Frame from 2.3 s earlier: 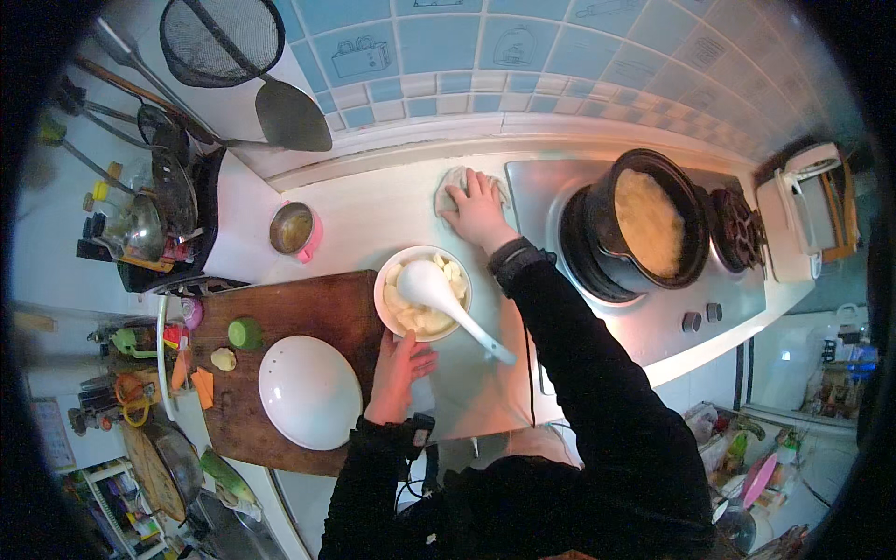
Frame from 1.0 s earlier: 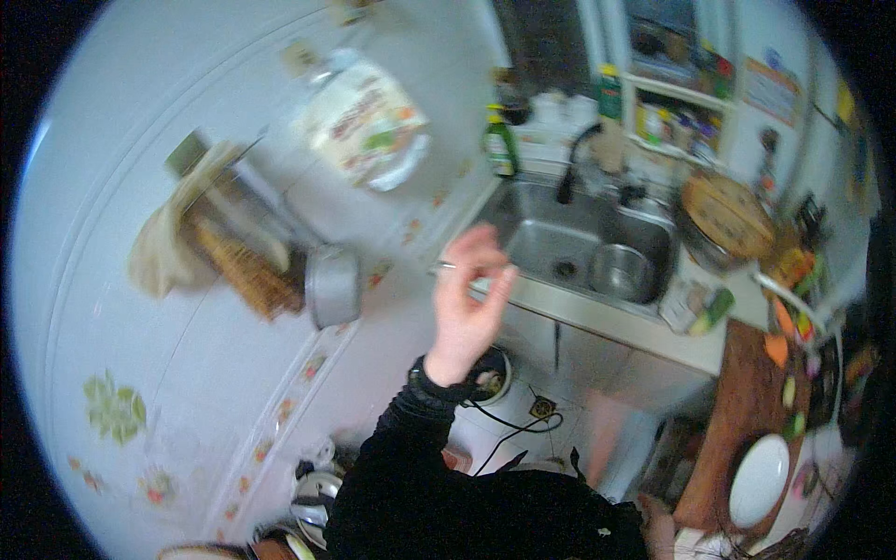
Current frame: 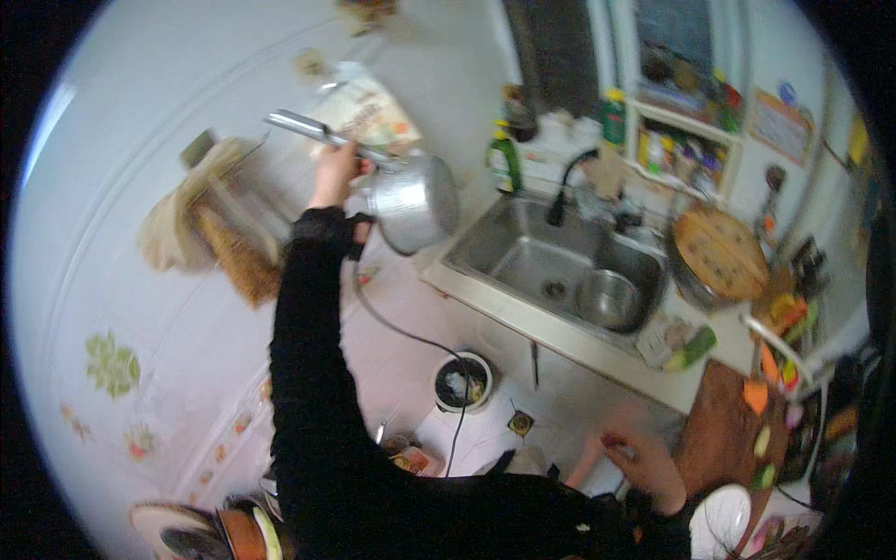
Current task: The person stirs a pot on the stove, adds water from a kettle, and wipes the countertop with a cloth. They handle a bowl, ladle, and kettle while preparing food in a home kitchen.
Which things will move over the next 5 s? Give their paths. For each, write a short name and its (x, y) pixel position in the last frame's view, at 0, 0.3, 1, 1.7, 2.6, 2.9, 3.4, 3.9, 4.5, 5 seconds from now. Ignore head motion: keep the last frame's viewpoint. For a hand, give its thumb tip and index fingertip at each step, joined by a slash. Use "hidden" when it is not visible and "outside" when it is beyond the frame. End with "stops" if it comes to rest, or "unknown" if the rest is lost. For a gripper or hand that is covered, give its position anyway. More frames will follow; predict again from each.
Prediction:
long-handled metal saucepan: (412, 203) (534, 160) (833, 270) (740, 254) (738, 245) (776, 285) (784, 529) hidden hidden hidden
round wooden lid: (720, 252) (720, 252) (717, 258) (578, 294) (615, 272) (672, 271) (716, 257) stops
left hand: (354, 138)/(358, 146) (540, 197)/(548, 187) (724, 255)/(724, 255) (569, 286)/(574, 278) (607, 265)/(609, 257) (677, 262)/(678, 257) (730, 248)/(736, 239) (622, 522)/(637, 525) outside outside
right hand: (609, 449)/(608, 433) (655, 350)/(625, 339) (753, 319)/(767, 322) (721, 304)/(736, 302) (746, 277)/(742, 279) (776, 333)/(760, 324) outside unknown

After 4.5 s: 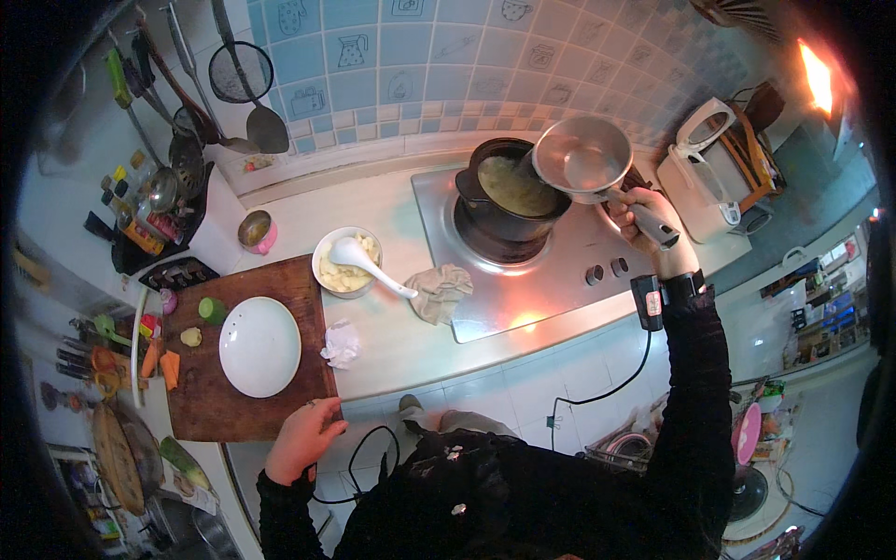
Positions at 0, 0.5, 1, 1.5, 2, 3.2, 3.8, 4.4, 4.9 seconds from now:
long-handled metal saucepan: (582, 158) (588, 153) (574, 137) (537, 132) (347, 239) hidden hidden hidden hidden
left hand: (343, 424)/(338, 402) (350, 409)/(343, 387) (400, 415)/(388, 395) (413, 410)/(399, 391) (498, 396)/(492, 354) unknown
right hand: (622, 194)/(621, 196) (632, 194)/(631, 199) (634, 191)/(629, 192) (618, 217)/(612, 177) (515, 310)/(505, 319) (243, 543)/(246, 543) (264, 559)/(263, 558) (380, 425)/(376, 418) (304, 371)/(315, 379)

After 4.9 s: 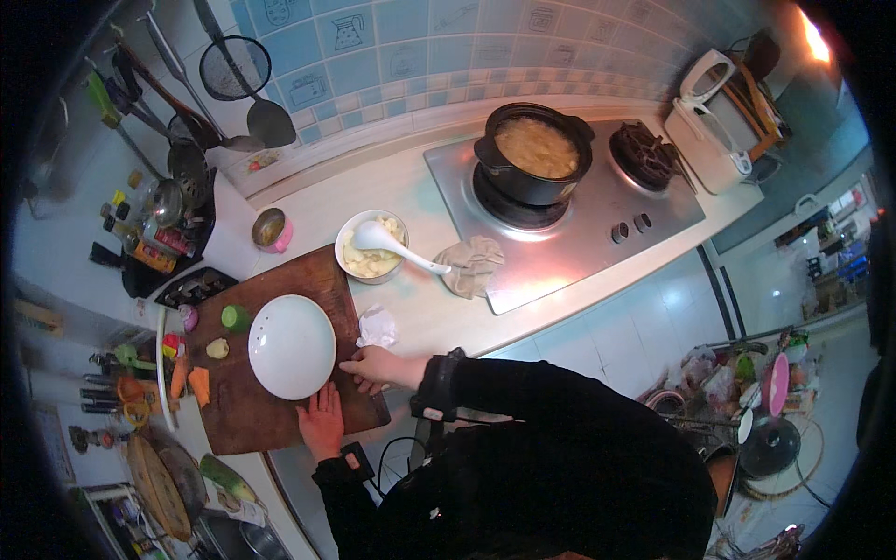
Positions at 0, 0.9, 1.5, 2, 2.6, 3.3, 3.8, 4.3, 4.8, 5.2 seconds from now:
beige dishcloth: (470, 265) (470, 265) (458, 273) (548, 253) (556, 256) (556, 256) (556, 253) (535, 253) (551, 236) (526, 247)
white ceramic pot lid: (291, 346) (277, 357) (286, 339) (438, 218) (400, 310) (296, 347) (305, 336) (310, 346) stops
left hand: (295, 402)/(314, 383) (298, 371)/(311, 356) (280, 363)/(294, 346) (429, 242)/(412, 220) (369, 315)/(330, 293) (283, 372)/(292, 355) (298, 377)/(304, 358) (320, 419)/(358, 401) (399, 395)/(411, 386) (419, 378)/(429, 370)
right hand: (341, 366)/(353, 372) (326, 362)/(332, 373) (465, 281)/(454, 262) (553, 265)/(549, 243) (623, 239)/(614, 230) (617, 239)/(609, 217) (567, 276)/(555, 252) (535, 276)/(528, 249) (560, 243)/(553, 233) (528, 266)/(529, 250)

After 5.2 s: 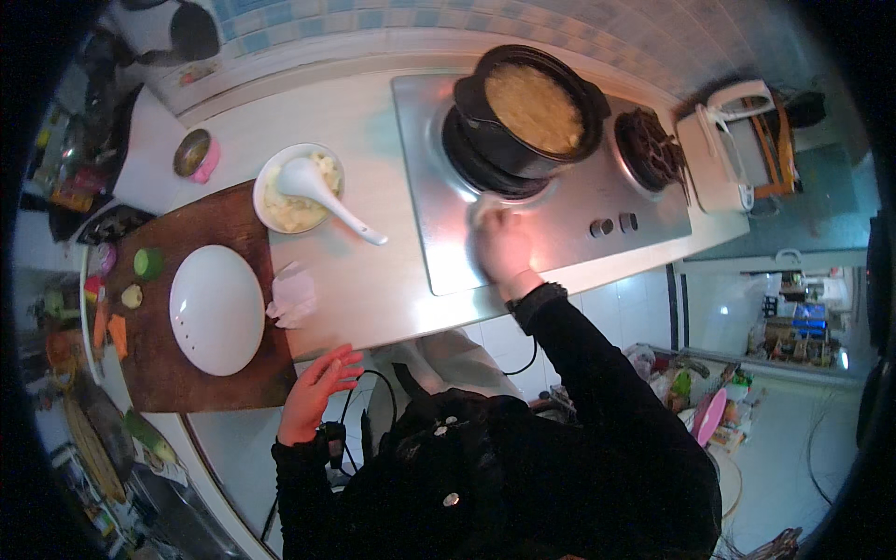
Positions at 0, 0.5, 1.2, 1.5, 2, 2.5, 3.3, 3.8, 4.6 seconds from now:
beige dishcloth: (489, 214) (547, 214) (530, 181) (537, 102) (544, 128) (545, 202) (607, 261) (359, 306) (404, 274)
crumpled white paper towel: (291, 295) (291, 295) (291, 295) (291, 295) (291, 295) (291, 295) (291, 295) (291, 295) (326, 267)
left hand: (335, 361)/(349, 348) (353, 348)/(362, 339) (510, 331)/(495, 331) (510, 350)/(495, 350) (516, 345)/(500, 342) (470, 381)/(460, 371) (421, 408)/(414, 397) (375, 367)/(353, 355) (321, 261)/(317, 244)
right hand: (486, 238)/(492, 219) (548, 224)/(552, 216) (541, 182)/(538, 177) (539, 108)/(536, 102) (554, 138)/(543, 127) (542, 215)/(541, 210) (601, 274)/(597, 263) (381, 317)/(364, 308) (420, 294)/(402, 285)

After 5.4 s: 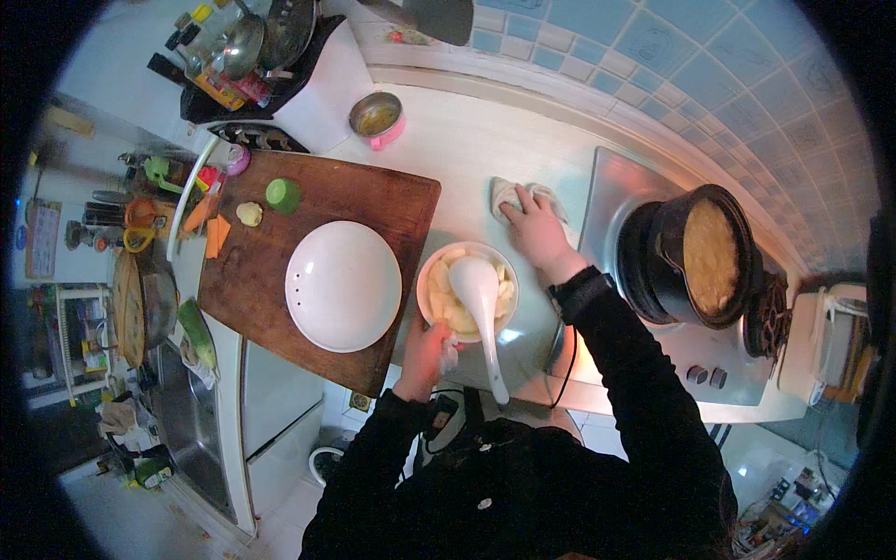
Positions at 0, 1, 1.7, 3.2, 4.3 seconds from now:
beige dishcloth: (512, 199) (598, 133) (567, 258) (535, 329) (552, 333)
white bowl of potato pieces: (466, 291) (460, 285) (469, 240) stops
crumpled white paper towel: (448, 357) (439, 354) (454, 311) (497, 399) (489, 349)
left hand: (447, 325)/(441, 298) (437, 328)/(432, 302) (449, 277)/(447, 256) (504, 373)/(509, 365) (453, 369)/(427, 345)
right hand: (521, 217)/(509, 197) (592, 148)/(600, 139) (550, 291)/(555, 275) (559, 365)/(557, 348) (687, 374)/(694, 358)

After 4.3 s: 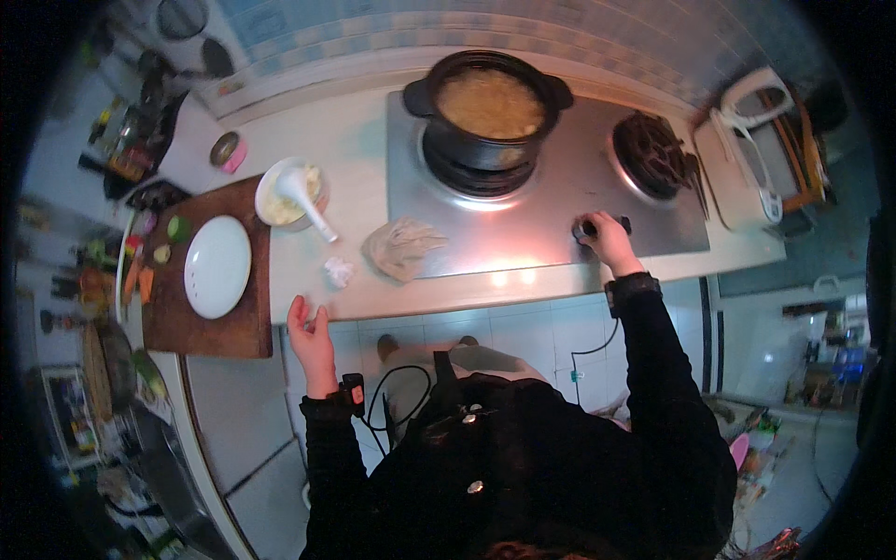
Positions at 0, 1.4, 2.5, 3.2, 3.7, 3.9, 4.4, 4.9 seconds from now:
beige dishcloth: (403, 249) (425, 212) (396, 290) (556, 285) (459, 276) (465, 258) (398, 285) (460, 232)
crumpled white paper towel: (337, 272) (337, 272) (307, 263) (300, 261) stops
left hand: (322, 309)/(298, 298) (329, 313)/(321, 290) (315, 282)/(311, 265) (335, 313)/(333, 299) (353, 312)/(354, 301) (365, 307)/(367, 294) (407, 303)/(401, 260) (401, 300)/(393, 262)
right hand: (585, 240)/(581, 220) (411, 241)/(423, 201) (410, 305)/(394, 284) (560, 295)/(555, 278) (478, 296)/(474, 269) (472, 275)/(474, 255) (407, 266)/(390, 276) (473, 241)/(471, 230)

